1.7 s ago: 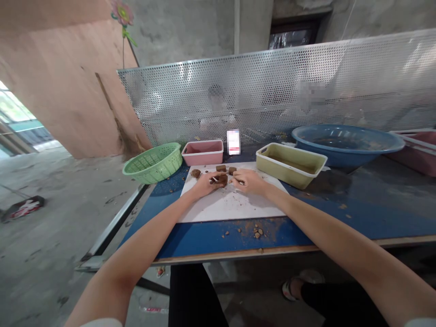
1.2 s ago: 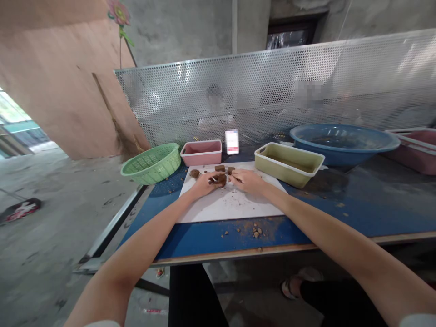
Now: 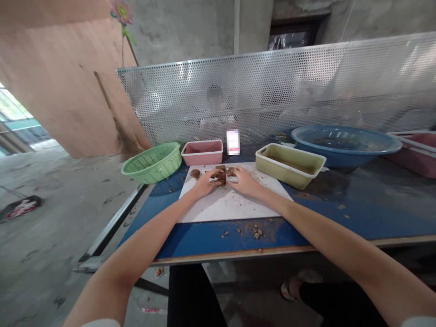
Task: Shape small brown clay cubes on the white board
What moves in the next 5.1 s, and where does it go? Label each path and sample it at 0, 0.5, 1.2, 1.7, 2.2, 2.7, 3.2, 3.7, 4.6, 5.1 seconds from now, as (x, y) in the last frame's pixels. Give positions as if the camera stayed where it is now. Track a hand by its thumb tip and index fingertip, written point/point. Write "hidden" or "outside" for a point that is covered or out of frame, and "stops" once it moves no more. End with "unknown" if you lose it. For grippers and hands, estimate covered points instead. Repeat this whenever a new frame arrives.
right hand: (228, 181)/(228, 177) (226, 183)/(229, 183) (228, 185)/(229, 185) (230, 180)/(233, 181) (233, 181)/(239, 187) stops

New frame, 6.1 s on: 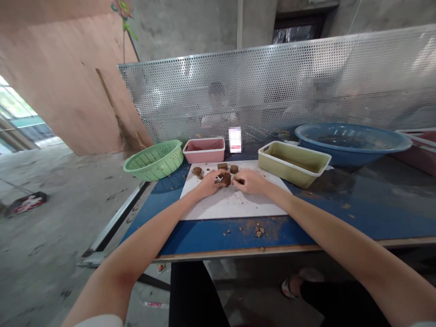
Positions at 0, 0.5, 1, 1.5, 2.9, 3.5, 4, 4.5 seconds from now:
left hand: (225, 184)/(229, 174) (225, 184)/(229, 175) (226, 184)/(228, 177) (226, 184)/(229, 177) (217, 183)/(224, 185) (217, 184)/(224, 187) (216, 183)/(221, 186) (228, 184)/(229, 166)
right hand: (233, 182)/(241, 187) (232, 182)/(239, 187) (233, 178)/(234, 183) (232, 180)/(235, 185) (232, 184)/(234, 188) (232, 184)/(232, 188) (231, 184)/(233, 189) (234, 181)/(238, 186)

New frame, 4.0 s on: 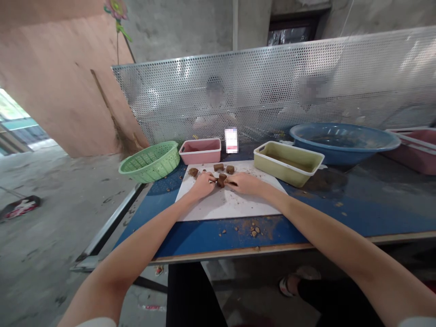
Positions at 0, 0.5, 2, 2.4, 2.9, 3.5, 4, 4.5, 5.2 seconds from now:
left hand: (212, 184)/(218, 187) (224, 184)/(225, 167) (225, 178)/(218, 165) (225, 178)/(218, 165) (225, 179)/(220, 166) (226, 182)/(222, 170) stops

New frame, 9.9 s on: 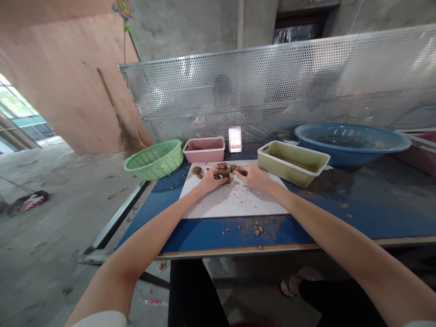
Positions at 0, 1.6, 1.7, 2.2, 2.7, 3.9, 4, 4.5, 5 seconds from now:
left hand: (229, 179)/(226, 169) (224, 171)/(224, 166) (225, 172)/(223, 165) (225, 172)/(221, 160) (224, 170)/(222, 163) (225, 171)/(223, 165) (225, 171)/(224, 165) (226, 173)/(227, 168) (227, 174)/(229, 168)

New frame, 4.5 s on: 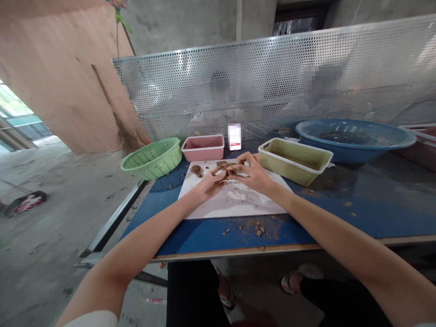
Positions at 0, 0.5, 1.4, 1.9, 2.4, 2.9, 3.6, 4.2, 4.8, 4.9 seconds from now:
right hand: (229, 175)/(228, 171) (228, 174)/(230, 171) (228, 176)/(230, 169) (229, 177)/(229, 166) (232, 181)/(235, 186) (228, 183)/(231, 190) (227, 181)/(230, 187) (227, 179)/(230, 186) (230, 177)/(231, 182) (230, 177)/(231, 181)

